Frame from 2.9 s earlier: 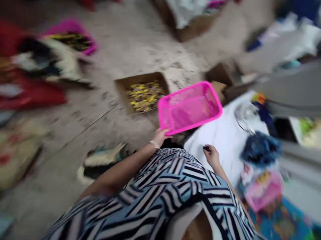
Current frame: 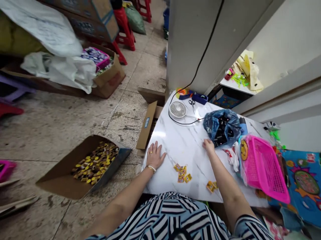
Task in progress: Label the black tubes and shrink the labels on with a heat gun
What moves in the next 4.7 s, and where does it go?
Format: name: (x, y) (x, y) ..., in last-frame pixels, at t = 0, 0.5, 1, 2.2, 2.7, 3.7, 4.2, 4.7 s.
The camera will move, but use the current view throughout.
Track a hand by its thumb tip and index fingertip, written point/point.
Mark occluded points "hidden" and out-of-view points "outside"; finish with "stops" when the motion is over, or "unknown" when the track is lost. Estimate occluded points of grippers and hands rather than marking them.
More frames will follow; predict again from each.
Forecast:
small white fan: (178, 109) (178, 109) (178, 109) (178, 109) (178, 109) (184, 107) (196, 106) (208, 104)
black power cable with plug: (188, 85) (188, 85) (188, 85) (188, 123) (196, 123) (214, 110) (211, 111) (208, 112)
left hand: (165, 153)/(161, 146) (162, 152)/(159, 146) (160, 153)/(159, 146) (166, 153)/(163, 145) (169, 152)/(166, 144) (171, 150)/(167, 143) (168, 148)/(165, 150) (165, 150)/(162, 145)
right hand: (202, 139)/(203, 140) (186, 110)/(188, 107) (243, 12)/(218, 36) (194, 124)/(197, 122) (202, 120)/(203, 117) (226, 111)/(224, 109) unknown

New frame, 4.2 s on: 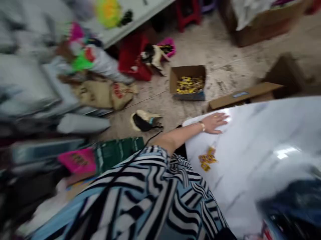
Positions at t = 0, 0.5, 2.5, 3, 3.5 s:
small white fan: (312, 132) outside hidden (272, 133) (246, 137)
left hand: (220, 130)/(215, 127) (214, 127)/(217, 120) (214, 130)/(219, 122) (272, 184)/(279, 182) (245, 166)/(245, 165)

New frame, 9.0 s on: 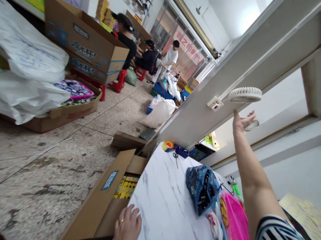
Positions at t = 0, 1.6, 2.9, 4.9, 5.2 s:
left hand: (137, 214)/(139, 209) (146, 215)/(144, 211) outside outside outside

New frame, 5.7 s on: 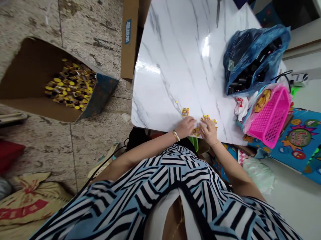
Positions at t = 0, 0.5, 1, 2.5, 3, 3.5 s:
larger bunch of yellow labels: (197, 129) (204, 120) (204, 120) hidden hidden hidden
cardboard box of yellow-capped tubes: (60, 81) (60, 81) (60, 81) (49, 85) (56, 77) (67, 83)
left hand: (192, 124)/(196, 120) (187, 114)/(188, 117) (192, 117)/(193, 118) unknown
right hand: (200, 130)/(198, 124) (198, 131)/(195, 131) (210, 125)/(208, 122) (76, 111)/(73, 107) (90, 106)/(89, 102) (105, 112)/(105, 109)

